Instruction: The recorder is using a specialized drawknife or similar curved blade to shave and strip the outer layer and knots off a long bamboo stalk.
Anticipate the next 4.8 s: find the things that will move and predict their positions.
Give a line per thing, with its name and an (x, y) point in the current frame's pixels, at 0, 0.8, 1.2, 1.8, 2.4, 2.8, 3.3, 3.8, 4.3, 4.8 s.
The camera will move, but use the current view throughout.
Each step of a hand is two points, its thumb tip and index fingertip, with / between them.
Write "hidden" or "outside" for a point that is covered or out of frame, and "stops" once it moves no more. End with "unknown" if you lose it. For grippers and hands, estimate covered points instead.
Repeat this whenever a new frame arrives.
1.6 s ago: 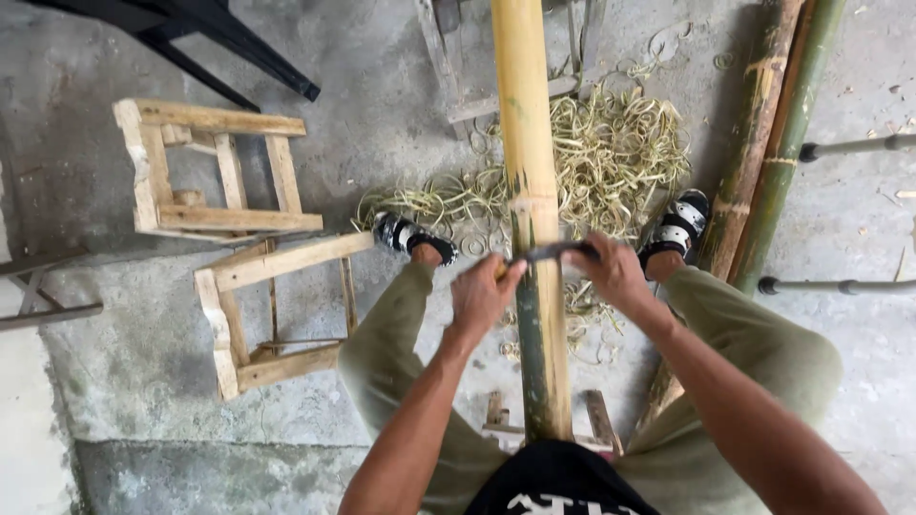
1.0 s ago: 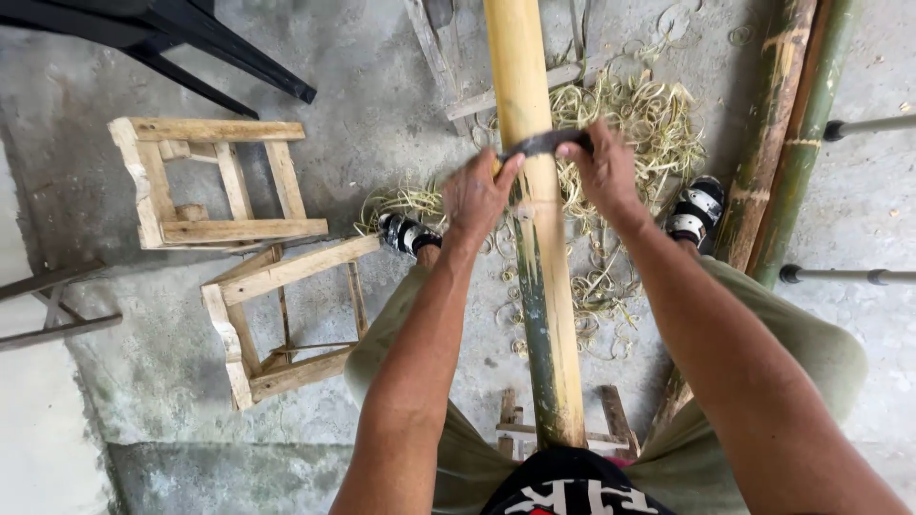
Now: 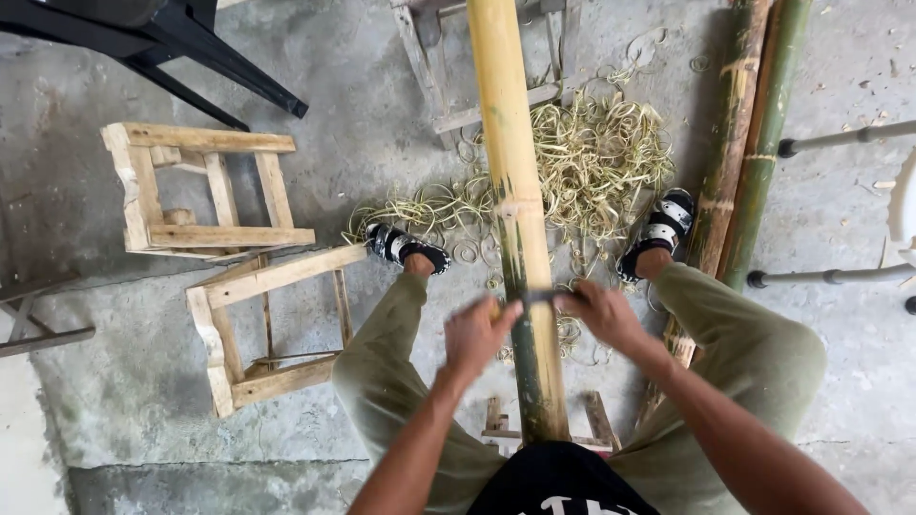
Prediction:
curved sickle-like knife: (534, 296) (528, 244) (544, 404) (519, 214) (499, 317) (471, 135) (488, 217) (472, 143) (470, 137) (480, 170)
left hand: (519, 310)/(495, 326) (513, 256)/(490, 263) (535, 403)/(509, 406) (505, 224)/(485, 236) (481, 327)/(467, 341) (455, 146)/(444, 166) (466, 221)/(450, 241) (455, 155)/(446, 172) (453, 154)/(449, 169) (456, 178)/(453, 197)
right hand: (561, 303)/(575, 308) (549, 249)/(567, 250) (577, 401)/(591, 395) (542, 218)/(561, 219) (539, 321)/(553, 331) (493, 135)/(523, 137) (527, 207)/(550, 214) (500, 139)/(527, 143) (499, 141)/(524, 146) (519, 167)/(536, 175)

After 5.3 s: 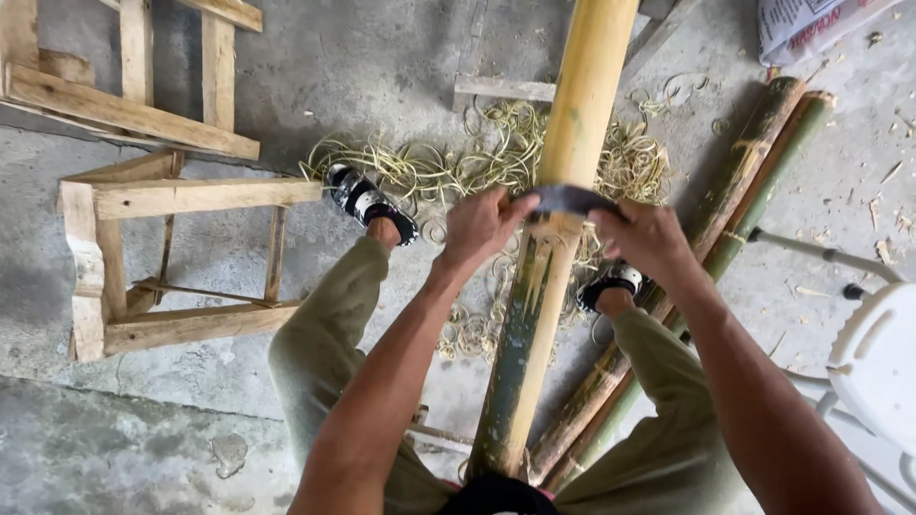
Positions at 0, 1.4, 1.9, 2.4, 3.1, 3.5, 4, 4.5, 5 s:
curved sickle-like knife: (555, 197) (549, 208) (452, 286) (418, 207) (509, 242) (570, 150) (550, 223) (570, 162) (573, 154)
left hand: (531, 208)/(508, 223) (524, 224)/(502, 244) (423, 328)/(421, 353) (403, 253)/(416, 274) (489, 280)/(493, 293) (549, 168)/(522, 194) (530, 233)/(509, 250) (553, 175)/(525, 184) (551, 167)/(530, 174)
right hand: (599, 220)/(598, 232) (594, 212)/(602, 215) (654, 380)/(647, 377) (507, 349)/(554, 331) (633, 225)/(634, 218) (610, 154)/(618, 159) (594, 238)/(607, 247) (602, 174)/(627, 185) (610, 170)/(634, 179)

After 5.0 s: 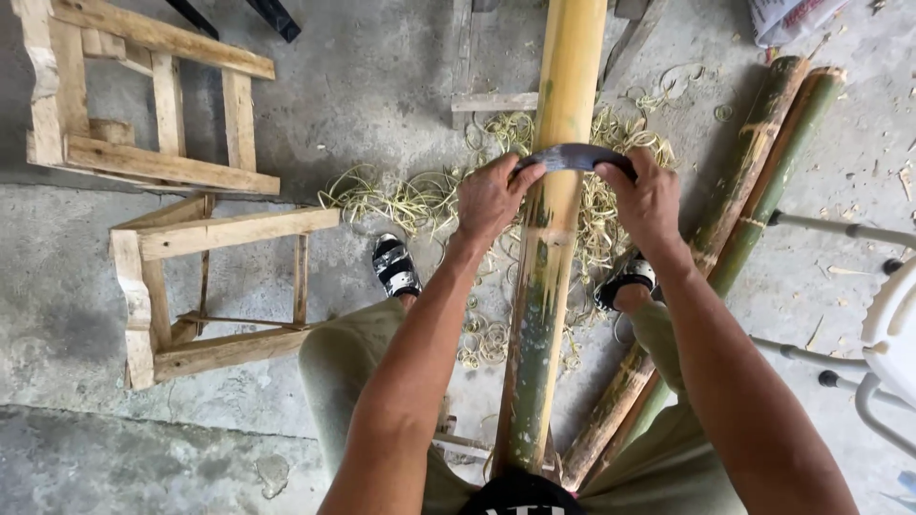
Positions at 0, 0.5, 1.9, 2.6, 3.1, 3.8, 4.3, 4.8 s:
curved sickle-like knife: (561, 156) (560, 160) (543, 221) (549, 246) (523, 402) (565, 261) (542, 357) (570, 235)
left hand: (540, 170)/(522, 178) (537, 174)/(510, 184) (516, 229)/(499, 244) (531, 260)/(496, 274) (512, 411)/(478, 413) (545, 273)/(513, 282) (532, 371)/(502, 378) (557, 251)/(527, 253)
right hand: (598, 168)/(624, 175) (597, 177)/(620, 186) (595, 217)/(599, 225) (581, 256)/(603, 259) (555, 423)/(566, 426) (591, 273)/(607, 276) (572, 371)/(583, 374) (590, 245)/(611, 247)

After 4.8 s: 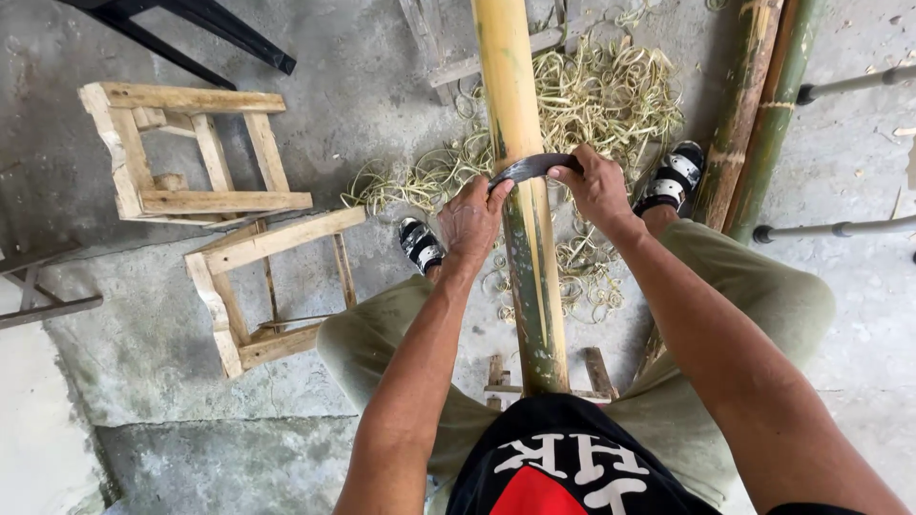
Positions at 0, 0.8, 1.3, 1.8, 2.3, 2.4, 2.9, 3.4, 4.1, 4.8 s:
curved sickle-like knife: (525, 167) (542, 232) (541, 199) (548, 317) (539, 173) (544, 191) (559, 348) (538, 165) (540, 300) (540, 284)
left hand: (510, 184)/(487, 195) (524, 249)/(501, 265) (523, 215)/(502, 227) (535, 328)/(510, 337) (524, 187)/(501, 194) (526, 205)/(504, 212) (546, 356)/(519, 361) (525, 180)/(502, 190) (525, 312)/(500, 320) (521, 295)/(501, 308)
right hand: (549, 173)/(576, 170) (568, 239)/(585, 238) (564, 201)/(584, 203) (581, 327)/(585, 324) (559, 181)/(579, 178) (565, 192)/(580, 194) (586, 360)/(590, 358) (561, 173)/(572, 170) (574, 309)/(588, 315) (574, 284)/(590, 292)

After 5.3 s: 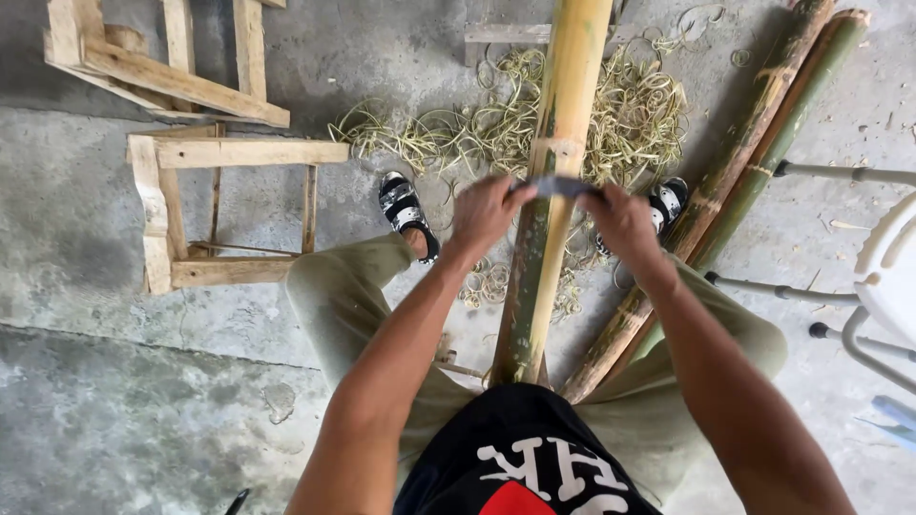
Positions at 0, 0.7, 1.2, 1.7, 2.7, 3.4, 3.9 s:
curved sickle-like knife: (550, 186) (520, 321) (557, 150) (521, 315) (532, 291) (545, 164) (512, 331)
left hand: (532, 189)/(509, 203) (506, 322)/(483, 319) (541, 160)/(518, 171) (507, 320)/(481, 320) (513, 299)/(492, 298) (528, 169)/(512, 176) (495, 328)/(480, 325)
right hand: (588, 197)/(596, 208) (551, 344)/(558, 353) (591, 163)/(614, 176) (557, 335)/(567, 346) (563, 311)/(583, 325) (587, 179)/(602, 194) (546, 342)/(563, 350)

